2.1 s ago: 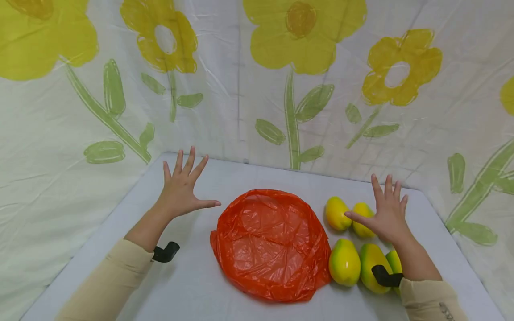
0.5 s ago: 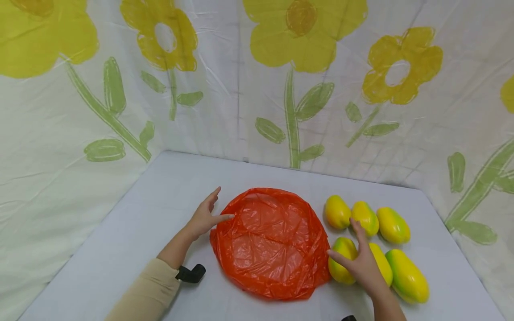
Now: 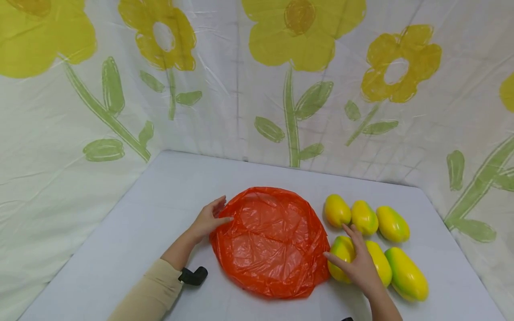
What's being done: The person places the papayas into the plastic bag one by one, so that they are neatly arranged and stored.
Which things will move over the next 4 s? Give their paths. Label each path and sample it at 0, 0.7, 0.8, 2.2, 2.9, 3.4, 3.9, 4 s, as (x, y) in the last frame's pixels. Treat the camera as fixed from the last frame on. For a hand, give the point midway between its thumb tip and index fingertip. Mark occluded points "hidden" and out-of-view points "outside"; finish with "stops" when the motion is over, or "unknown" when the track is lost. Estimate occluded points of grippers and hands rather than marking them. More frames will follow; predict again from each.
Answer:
yellow-green papaya: (342, 259) (337, 255) (337, 255) (338, 238) (312, 213) (284, 202) (262, 201) (258, 203)
right hand: (332, 238) (330, 238) (330, 239) (333, 222) (309, 197) (283, 189) (259, 189) (255, 190)

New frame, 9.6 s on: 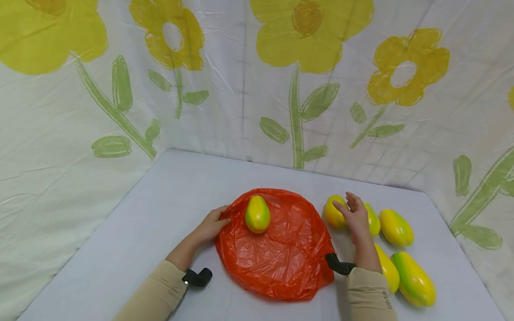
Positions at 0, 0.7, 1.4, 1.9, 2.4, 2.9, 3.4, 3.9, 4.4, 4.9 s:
yellow papaya: (336, 212) (333, 209) (332, 208) (333, 203) (327, 198) (307, 197) (289, 198) (280, 203) (278, 204) (273, 212)
right hand: (338, 197) (329, 202) (329, 203) (330, 195) (323, 191) (304, 190) (285, 190) (277, 195) (274, 197) (270, 203)

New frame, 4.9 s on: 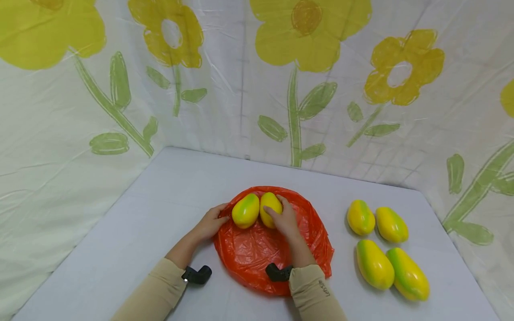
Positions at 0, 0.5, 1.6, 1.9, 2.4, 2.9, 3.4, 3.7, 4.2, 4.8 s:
right hand: (268, 201) (268, 200) (294, 204) (311, 210) (353, 220) (369, 231) (371, 241) (369, 243) (363, 248) (357, 245)

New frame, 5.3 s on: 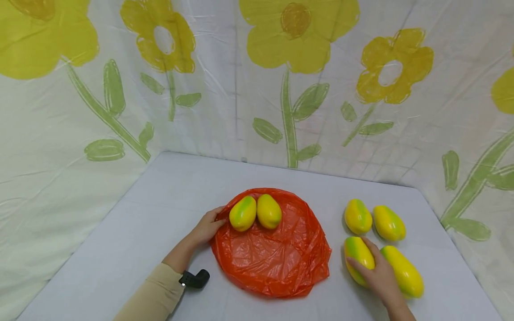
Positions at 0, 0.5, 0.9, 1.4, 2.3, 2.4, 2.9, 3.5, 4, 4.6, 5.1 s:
yellow-green papaya: (360, 260) (360, 260) (362, 257) (355, 241) (330, 218) (326, 214) (307, 203) (296, 202) (294, 204) (291, 210) (291, 211)
right hand: (353, 245) (354, 244) (356, 241) (350, 227) (327, 205) (322, 201) (303, 192) (292, 191) (289, 193) (286, 199) (286, 199)

